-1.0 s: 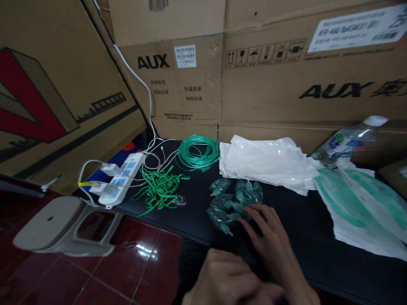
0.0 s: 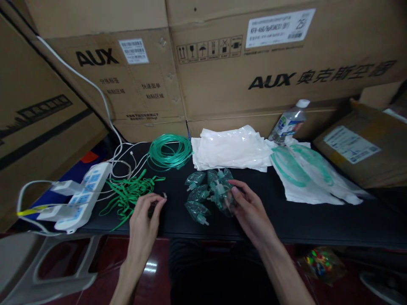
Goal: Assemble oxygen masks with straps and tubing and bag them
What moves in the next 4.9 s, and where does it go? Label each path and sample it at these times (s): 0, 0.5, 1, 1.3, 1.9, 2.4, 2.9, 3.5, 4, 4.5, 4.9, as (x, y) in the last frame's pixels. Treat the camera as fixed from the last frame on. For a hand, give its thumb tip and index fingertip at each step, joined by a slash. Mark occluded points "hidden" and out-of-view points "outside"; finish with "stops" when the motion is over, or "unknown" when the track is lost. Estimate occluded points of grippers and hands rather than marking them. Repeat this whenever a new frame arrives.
clear green oxygen mask: (223, 198) (227, 202) (235, 199) (234, 204) (239, 205) (235, 200) (237, 200) (238, 203) stops
small metal nose clip: (165, 196) (198, 198) (223, 209) (220, 208) (209, 206) (216, 203) (220, 205) (220, 208) stops
left hand: (165, 200)/(163, 200) (199, 200)/(197, 189) (223, 210)/(219, 198) (222, 209)/(220, 200) (212, 203)/(208, 194) (220, 204)/(218, 193) (219, 205)/(221, 194) (217, 206)/(215, 198) (216, 207)/(214, 198) (216, 212)/(215, 201) (220, 211)/(219, 202)
right hand: (231, 187)/(229, 183) (239, 207)/(234, 184) (244, 206)/(241, 186) (238, 214)/(242, 193) (242, 212)/(243, 193) (235, 206)/(237, 187) (231, 208)/(235, 180) (231, 208)/(236, 184) (229, 210)/(234, 186) (229, 212)/(233, 188) (230, 216)/(236, 188)

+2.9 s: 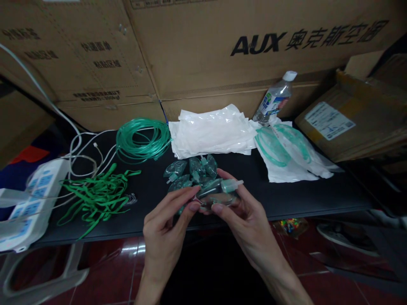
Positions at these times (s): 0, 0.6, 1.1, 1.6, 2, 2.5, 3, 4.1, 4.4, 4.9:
clear green oxygen mask: (218, 194) (219, 197) (216, 197) (217, 200) (218, 200) (221, 199) (224, 200) (232, 231) (237, 234) (232, 230)
small metal nose clip: (199, 202) (198, 205) (197, 206) (197, 209) (199, 208) (202, 211) (205, 215) (206, 240) (209, 237) (208, 234)
left hand: (198, 201)/(199, 189) (196, 203)/(193, 194) (195, 204)/(192, 195) (195, 210)/(192, 198) (199, 208)/(197, 199) (201, 208)/(198, 200) (204, 214)/(201, 205) (213, 254)/(199, 214) (214, 252)/(212, 240) (212, 241)/(217, 245)
right hand: (211, 205)/(216, 170) (210, 205)/(216, 176) (208, 208)/(214, 178) (208, 211)/(214, 180) (208, 217)/(216, 180) (208, 215)/(219, 179) (210, 220)/(222, 182) (217, 241)/(243, 218) (228, 235)/(242, 226) (222, 270)/(240, 219)

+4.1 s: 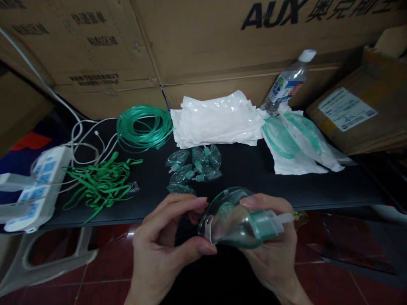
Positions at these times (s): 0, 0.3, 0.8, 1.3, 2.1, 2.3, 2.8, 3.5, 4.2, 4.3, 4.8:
clear green oxygen mask: (237, 220) (241, 223) (236, 219) (228, 234) (230, 256) (234, 257) (240, 263) (243, 269) (243, 270) (237, 281) (239, 284)
small metal nose clip: (209, 229) (211, 226) (211, 223) (210, 228) (216, 245) (219, 246) (225, 253) (228, 257) (227, 259) (228, 262) (222, 263)
left hand: (216, 243)/(201, 202) (217, 241)/(215, 228) (215, 230)/(220, 234) (203, 232)/(205, 241) (211, 244)/(210, 255) (214, 245)/(212, 259) (217, 248)/(217, 260) (222, 255)/(220, 268) (222, 257)/(220, 276) (222, 255)/(219, 278) (219, 254)/(216, 271)
right hand: (219, 230)/(250, 207) (231, 224)/(248, 216) (224, 258)/(245, 209) (219, 230)/(218, 210) (219, 240)/(213, 262) (224, 242)/(222, 268) (226, 239)/(221, 247) (225, 246)/(224, 258) (227, 250)/(219, 257) (229, 251)/(218, 251) (235, 247)/(230, 261)

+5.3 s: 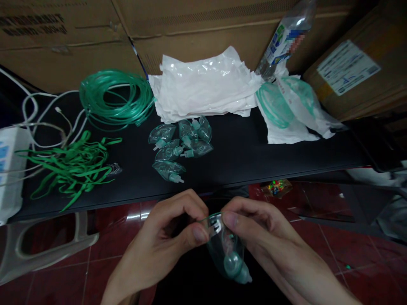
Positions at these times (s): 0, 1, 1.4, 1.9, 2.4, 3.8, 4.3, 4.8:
clear green oxygen mask: (226, 248) (233, 232) (232, 245) (217, 222) (212, 231) (212, 232) (208, 239) (210, 243)
small metal nose clip: (216, 224) (212, 214) (215, 223) (214, 205) (214, 215) (214, 215) (211, 221) (213, 226)
left hand: (211, 227)/(204, 240) (213, 220)/(215, 225) (214, 227)/(214, 228) (210, 205)/(208, 199) (211, 213)/(207, 211) (210, 213)/(211, 209) (212, 213)/(211, 213) (212, 221)/(209, 222)
right hand: (226, 211)/(222, 229) (218, 229)/(208, 215) (230, 215)/(224, 231) (221, 210)/(212, 213) (217, 224)/(214, 234) (215, 231)/(214, 262) (216, 232)/(211, 240) (215, 233)/(213, 246)

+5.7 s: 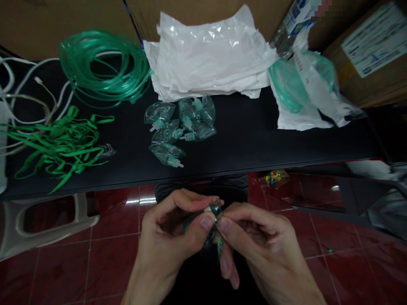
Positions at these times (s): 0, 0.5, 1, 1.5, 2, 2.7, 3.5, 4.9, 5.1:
clear green oxygen mask: (210, 229) (209, 230) (207, 220) (197, 230) (193, 230) (201, 236) (205, 237) (201, 223) (203, 222)
small metal nose clip: (212, 213) (214, 210) (210, 209) (213, 216) (210, 220) (215, 228) (218, 222) (205, 211) (203, 216)
left hand: (220, 209)/(208, 211) (212, 203)/(208, 201) (215, 212)/(208, 203) (213, 230)/(217, 207) (209, 223)/(208, 215) (207, 224)/(215, 233) (217, 227)/(218, 237) (208, 220)/(206, 198) (209, 224)/(208, 203)
right hand: (216, 216)/(211, 232) (221, 215)/(214, 232) (217, 223)/(217, 236) (214, 224)/(213, 235) (210, 230)/(207, 241) (213, 235)/(217, 246) (217, 226)/(217, 242) (214, 228)/(210, 237) (210, 239)/(204, 234)

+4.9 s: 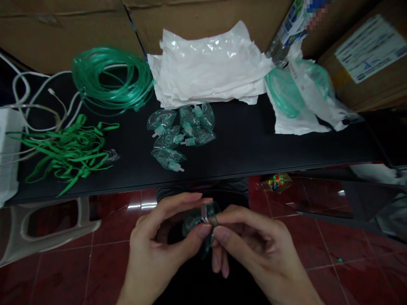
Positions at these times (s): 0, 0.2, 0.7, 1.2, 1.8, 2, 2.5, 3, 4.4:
clear green oxygen mask: (200, 225) (201, 224) (209, 221) (209, 224) (208, 226) (208, 223) (210, 228) (208, 233) (212, 224)
small metal nose clip: (204, 213) (202, 219) (199, 225) (200, 222) (203, 212) (206, 210) (211, 212) (210, 213) (206, 210)
left hand: (207, 223)/(205, 201) (208, 227)/(207, 206) (205, 240)/(202, 210) (204, 227)/(205, 210) (205, 217)/(197, 209) (203, 211)/(199, 205) (213, 216)/(207, 213) (209, 212)/(204, 214) (210, 217)/(208, 200)
right hand: (212, 230)/(208, 239) (208, 240)/(202, 235) (215, 245)/(199, 234) (216, 230)/(203, 229) (215, 219)/(204, 227) (215, 217)/(211, 229) (214, 217)/(214, 235) (210, 219)/(214, 237) (214, 216)/(211, 226)

